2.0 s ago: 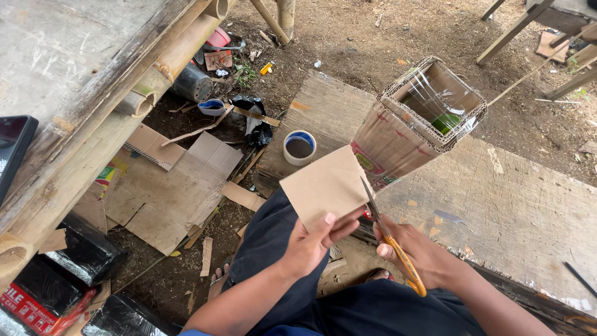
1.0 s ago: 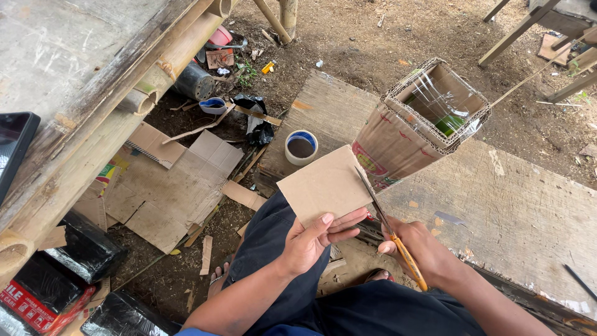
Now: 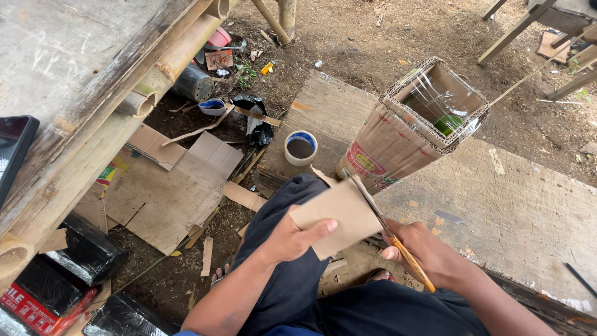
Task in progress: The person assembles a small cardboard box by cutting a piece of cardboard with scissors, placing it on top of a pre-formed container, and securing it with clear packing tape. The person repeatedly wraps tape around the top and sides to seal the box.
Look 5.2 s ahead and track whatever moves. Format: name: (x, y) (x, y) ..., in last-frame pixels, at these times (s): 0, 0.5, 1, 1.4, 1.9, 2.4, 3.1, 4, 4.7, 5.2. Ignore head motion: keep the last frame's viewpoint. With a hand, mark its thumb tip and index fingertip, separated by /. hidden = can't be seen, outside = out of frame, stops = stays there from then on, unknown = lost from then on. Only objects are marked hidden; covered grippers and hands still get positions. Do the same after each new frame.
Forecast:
orange-handled scissors: (392, 238) (409, 228) (529, 196) (542, 194) (538, 191) (539, 188) (542, 180) (551, 195) (558, 185) (555, 178)
square cardboard piece: (336, 217) (330, 207) (404, 126) (436, 105) (440, 99) (426, 108) (410, 156) (388, 173) (404, 178) (407, 172)
tall cardboard box: (410, 132) (410, 132) (410, 132) (410, 132) (410, 132) (404, 155) (395, 179) (379, 186) (393, 188) (392, 184)
left hand: (334, 226)/(342, 218) (328, 225)/(338, 210) (368, 143)/(389, 107) (424, 139)/(412, 85) (444, 166)/(408, 43) (423, 154)/(404, 79) (425, 217)/(391, 127) (363, 214)/(426, 129) (368, 218)/(439, 111) (380, 197)/(448, 116)
right hand: (384, 252)/(392, 244) (390, 249)/(408, 239) (461, 189)/(457, 195) (466, 186)/(449, 196) (465, 183)/(443, 192) (462, 178)/(438, 190) (461, 175)/(454, 175) (458, 193)/(455, 187) (442, 182)/(477, 177) (451, 176)/(477, 180)

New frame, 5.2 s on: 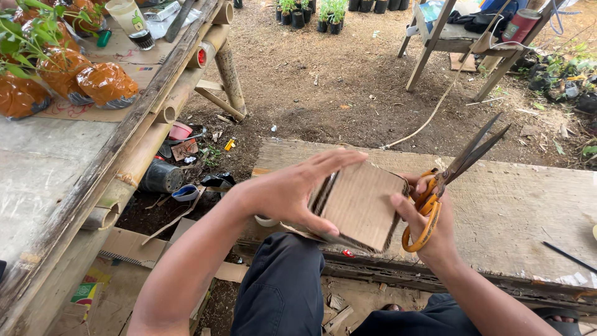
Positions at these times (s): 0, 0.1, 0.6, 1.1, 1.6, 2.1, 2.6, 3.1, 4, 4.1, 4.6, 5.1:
orange-handled scissors: (439, 183) (439, 181) (410, 212) (418, 227) (421, 235) stops
square cardboard piece: (362, 204) (357, 185) (343, 148) stops
tall cardboard box: (353, 219) (345, 208) (335, 190) (335, 193) (335, 187) stops
clear tape roll with blue core: (267, 220) (267, 220) (267, 220) (267, 220) (267, 220) (267, 220) (267, 220) (267, 211) (333, 251) (335, 251) (346, 256) (345, 263)
curved cardboard offcut: (298, 231) (298, 231) (298, 231) (298, 231) (298, 231) (309, 239) (361, 263) (335, 326) stops
left hand: (333, 237)/(362, 153) (326, 216)/(355, 140) (324, 185)/(339, 100) (327, 187)/(343, 98) (336, 188)/(351, 93) (307, 256)/(307, 246) (342, 276)/(356, 254) (264, 227)/(265, 216) (318, 289)/(306, 255) (326, 284)/(314, 243) (340, 275)/(332, 248) (328, 260)/(331, 259)
right hand: (396, 198)/(419, 194) (408, 190)/(417, 190) (401, 218)/(416, 214) (408, 236)/(428, 232) (415, 232)/(436, 228) (403, 222)/(416, 222) (398, 267)/(380, 262) (379, 264)/(378, 261) (367, 276)/(352, 248) (369, 278)/(348, 254) (369, 288)/(347, 256) (359, 306)/(351, 260)

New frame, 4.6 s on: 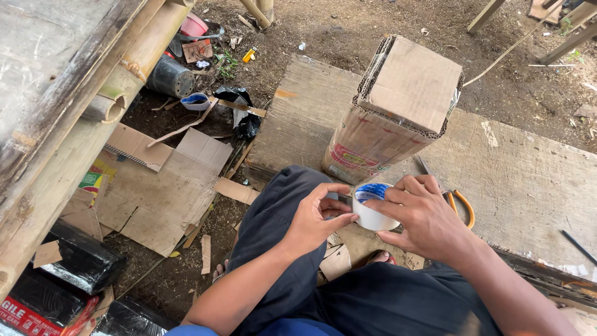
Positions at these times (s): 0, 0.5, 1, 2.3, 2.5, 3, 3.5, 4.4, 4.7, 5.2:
clear tape roll with blue core: (375, 206) (372, 212) (370, 212) (487, 116) (480, 113) (476, 116) (475, 116) (474, 112) (468, 113) (474, 119)
left hand: (354, 219)/(351, 192) (344, 202)/(346, 201) (321, 172)/(323, 174) (354, 7)/(343, 23) (345, 10)/(337, 25) (342, 28)/(337, 40) (342, 28)/(340, 39) (349, 58)/(344, 68) (349, 63)/(347, 78) (355, 91)/(359, 58)
right hand: (381, 238)/(367, 204) (368, 253)/(370, 209) (380, 243)/(390, 218) (517, 93)/(498, 112) (508, 89)/(487, 101) (501, 90)/(478, 95) (498, 87)/(480, 96) (502, 84)/(485, 91) (496, 83)/(485, 97) (503, 95)/(488, 100)

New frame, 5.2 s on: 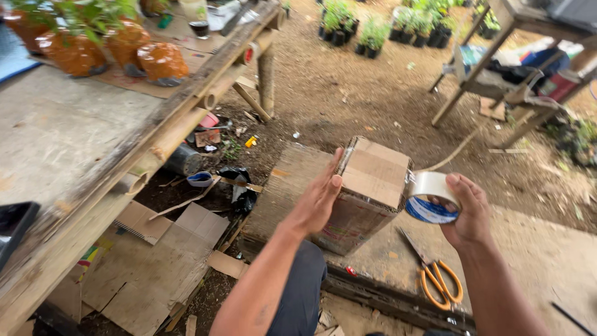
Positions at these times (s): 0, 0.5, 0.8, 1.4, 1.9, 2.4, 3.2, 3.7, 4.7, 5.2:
square cardboard piece: (375, 173) (379, 187) (376, 188) (378, 194) (399, 188) (399, 186) (375, 161) (370, 169) (365, 165) (365, 165)
tall cardboard box: (359, 207) (358, 217) (354, 218) (357, 220) (376, 219) (375, 215) (355, 202) (353, 194) stops
clear tape roll with blue core: (433, 198) (425, 209) (419, 210) (412, 226) (425, 232) (416, 239) (388, 232) (371, 245) (373, 244) (366, 253)
left hand: (333, 176)/(338, 151) (384, 241)/(399, 158) (381, 234)/(393, 158) (383, 238)/(396, 163) (398, 230)/(370, 153) (411, 235)/(378, 146) (370, 191)/(357, 124) (359, 225)/(399, 201) (349, 227)/(385, 218) (337, 242)/(373, 247)
right hand: (453, 179)/(443, 183) (449, 192)/(437, 201) (438, 194)/(438, 205) (413, 207)/(427, 222) (420, 209)/(424, 224) (420, 214)/(417, 231) (405, 214)/(393, 225) (379, 224)/(372, 233) (406, 240)/(409, 228) (442, 263)/(455, 250)

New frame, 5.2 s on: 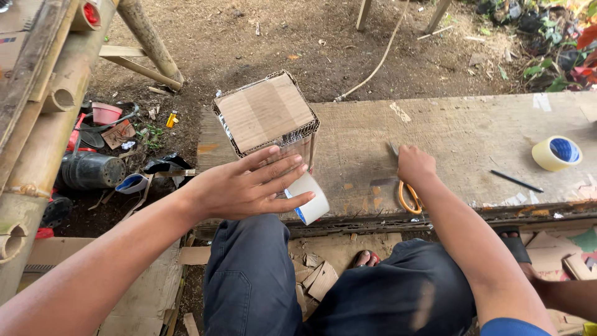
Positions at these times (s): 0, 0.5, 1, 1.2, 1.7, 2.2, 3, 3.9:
square cardboard piece: (266, 112) (266, 112) (266, 112) (266, 112) (266, 112) (268, 107) (223, 114) (223, 114)
tall cardboard box: (273, 145) (273, 145) (273, 145) (273, 145) (273, 145) (276, 143) (258, 148) (258, 148)
clear tape roll with blue core: (307, 199) (306, 195) (311, 196) (311, 199) (310, 194) (321, 221) (299, 231) (250, 209)
small dark cutter blade: (382, 181) (375, 177) (312, 159) (308, 162) (339, 149) (336, 142) hidden (341, 158)
left hand: (276, 199)/(311, 190) (320, 218)/(290, 186) (329, 215)/(300, 176) (331, 215)/(301, 174) (332, 213)/(304, 167) (332, 241)/(315, 199) (308, 246)/(294, 198) (252, 214)/(219, 154)
right hand: (391, 169)/(400, 152) (370, 177)/(371, 174) (338, 163)/(318, 158) (335, 168)/(310, 160) (312, 167)/(323, 112) (307, 154)/(315, 107) (348, 141)/(353, 99) (294, 188)/(303, 143)

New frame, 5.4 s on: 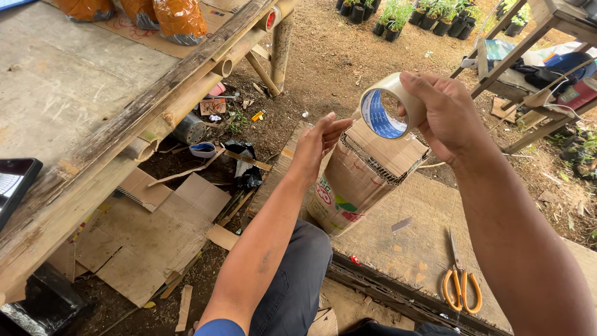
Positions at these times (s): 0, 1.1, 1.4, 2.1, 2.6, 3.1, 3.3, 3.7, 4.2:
square cardboard piece: (390, 151) (390, 151) (412, 168) (395, 170) (388, 171) (376, 162) (379, 156) (368, 153) (368, 153)
tall cardboard box: (359, 182) (359, 182) (367, 187) (367, 196) (364, 195) (357, 191) (359, 188) (349, 179) (349, 179)
clear tape roll with blue core: (391, 107) (400, 119) (398, 126) (457, 185) (431, 206) (413, 207) (401, 202) (407, 214) (399, 215)
left hand: (331, 115)/(347, 122) (359, 132)/(363, 138) (376, 154)/(390, 109) (363, 197)/(382, 139) (357, 196)/(375, 136) (356, 183)/(373, 127) (371, 189)/(379, 126) (391, 205)/(418, 167) (377, 205)/(409, 175)
right hand: (407, 75)/(398, 93) (416, 92)/(404, 104) (416, 101)/(406, 118) (454, 162)/(453, 190) (439, 186)/(443, 204) (416, 184)/(418, 198) (409, 179)/(409, 193) (409, 187)/(403, 201) (404, 194)/(392, 204)

